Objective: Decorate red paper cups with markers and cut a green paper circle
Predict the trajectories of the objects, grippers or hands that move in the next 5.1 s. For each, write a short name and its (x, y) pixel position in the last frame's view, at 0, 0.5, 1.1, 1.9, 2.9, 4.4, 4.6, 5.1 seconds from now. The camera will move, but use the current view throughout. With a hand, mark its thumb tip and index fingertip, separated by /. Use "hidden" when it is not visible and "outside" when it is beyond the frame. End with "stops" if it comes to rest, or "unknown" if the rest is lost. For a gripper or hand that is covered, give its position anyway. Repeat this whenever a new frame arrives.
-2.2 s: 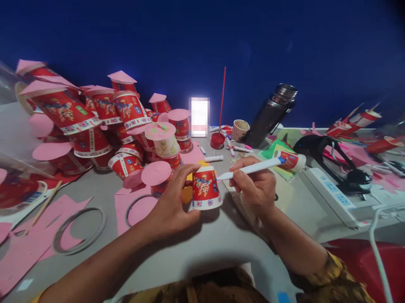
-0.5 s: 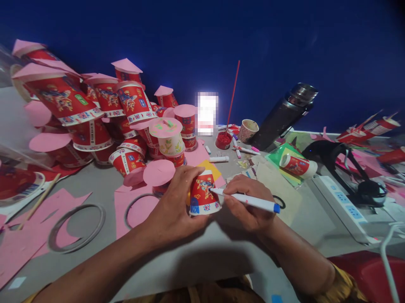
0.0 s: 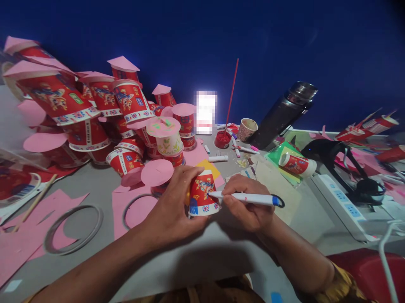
white marker with blue end: (244, 197) (248, 198) (252, 196) (240, 203) (254, 194) (251, 188) (248, 191) (248, 195)
left hand: (207, 206)/(208, 172) (207, 205)/(208, 171) (208, 204)/(205, 170) (204, 205)/(209, 174) (200, 203)/(202, 168) stops
right hand: (225, 196)/(223, 201) (228, 195)/(225, 201) (230, 192)/(228, 197) (222, 199)/(220, 203) (233, 189)/(232, 196) (234, 188)/(233, 185) (230, 191)/(230, 190) (231, 193)/(229, 196)

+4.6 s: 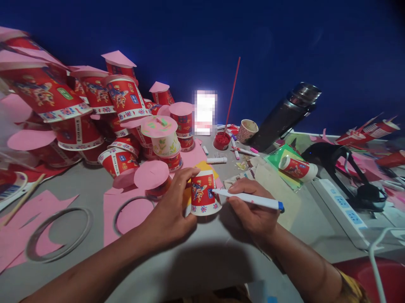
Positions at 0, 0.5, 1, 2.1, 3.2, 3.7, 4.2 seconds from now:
white marker with blue end: (247, 198) (247, 202) (245, 203) (244, 204) (259, 191) (255, 197) (257, 201)
left hand: (194, 209)/(200, 172) (196, 207)/(200, 171) (195, 207)/(201, 173) (198, 206)/(204, 174) (205, 208)/(198, 171) (210, 213)/(198, 176) (213, 213)/(197, 175)
right hand: (229, 196)/(228, 195) (230, 199)/(227, 203) (228, 200)/(225, 203) (227, 200)/(225, 203) (241, 189)/(238, 190) (237, 194)/(235, 196) (238, 198)/(236, 203)

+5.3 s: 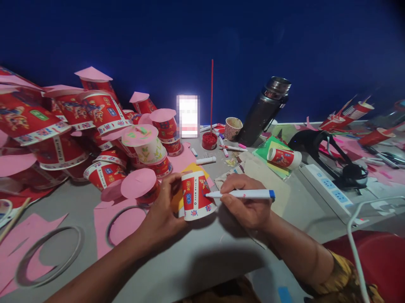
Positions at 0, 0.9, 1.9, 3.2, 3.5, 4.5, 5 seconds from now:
right hand: (221, 194)/(221, 198) (219, 193)/(219, 195) (221, 188)/(221, 190) (219, 196)/(216, 197) (220, 195)/(218, 198) (221, 193)/(219, 194) (224, 189)/(222, 190)

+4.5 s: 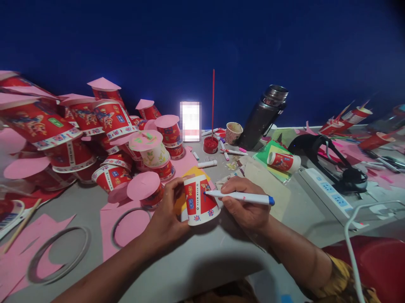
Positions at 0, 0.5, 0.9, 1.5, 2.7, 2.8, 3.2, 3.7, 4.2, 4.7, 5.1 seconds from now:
white marker with blue end: (240, 197) (242, 193) (242, 199) (244, 197) (221, 184) (220, 185) (215, 189) (226, 185) (233, 198) (226, 202) (227, 205)
left hand: (206, 218)/(188, 182) (205, 218)/(186, 182) (206, 216)/(187, 182) (206, 216)/(186, 182) (198, 225)/(183, 176) (196, 226)/(181, 173) (197, 222)/(191, 179) (200, 216)/(195, 184) (190, 215)/(193, 181) (196, 217)/(196, 185) (197, 218)/(196, 187)
right hand: (222, 195)/(220, 197) (224, 191)/(223, 193) (224, 199)/(222, 203) (226, 196)/(225, 203) (204, 227)/(207, 167) (204, 228)/(205, 170) (202, 228)/(197, 179) (214, 212)/(208, 176) (219, 198)/(217, 201) (213, 203)/(211, 207) (214, 206)/(210, 210)

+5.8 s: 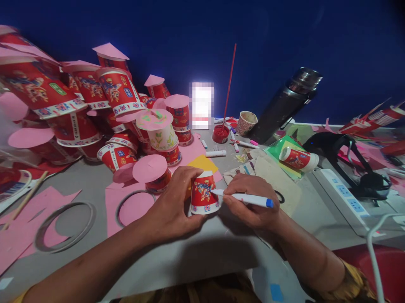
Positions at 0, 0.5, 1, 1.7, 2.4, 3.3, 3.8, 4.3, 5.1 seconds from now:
left hand: (203, 208)/(205, 175) (204, 208)/(206, 176) (202, 208)/(204, 174) (205, 206)/(203, 174) (206, 205)/(203, 173) (206, 208)/(206, 176) (198, 201)/(201, 165) (199, 201)/(203, 168) (206, 199)/(201, 169)
right hand: (226, 196)/(224, 203) (224, 196)/(223, 202) (228, 193)/(227, 202) (230, 188)/(229, 197) (231, 188)/(230, 196) (226, 197)/(226, 206) (229, 193)/(227, 199) (223, 196)/(221, 200) (228, 188)/(225, 190)

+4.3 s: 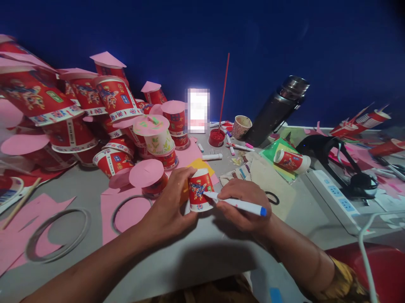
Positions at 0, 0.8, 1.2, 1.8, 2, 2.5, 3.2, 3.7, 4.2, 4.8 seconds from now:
white marker with blue end: (235, 203) (239, 193) (238, 194) (238, 197) (244, 189) (241, 197) (242, 189) (253, 181) (222, 174) (218, 178)
left hand: (196, 205)/(199, 172) (202, 202)/(197, 173) (205, 203)/(196, 173) (203, 204)/(196, 173) (201, 204)/(196, 171) (198, 203)/(196, 168) (196, 204)/(197, 169) (196, 206)/(198, 170) (197, 213)/(197, 172) (202, 211)/(203, 173)
right hand: (219, 200)/(217, 203) (223, 191)/(221, 194) (222, 192)/(219, 195) (222, 193)/(219, 195) (229, 184)/(226, 188) (224, 193)/(223, 196) (228, 185)/(225, 188) (236, 178)/(229, 172) (213, 226)/(210, 166) (210, 224)/(205, 168)

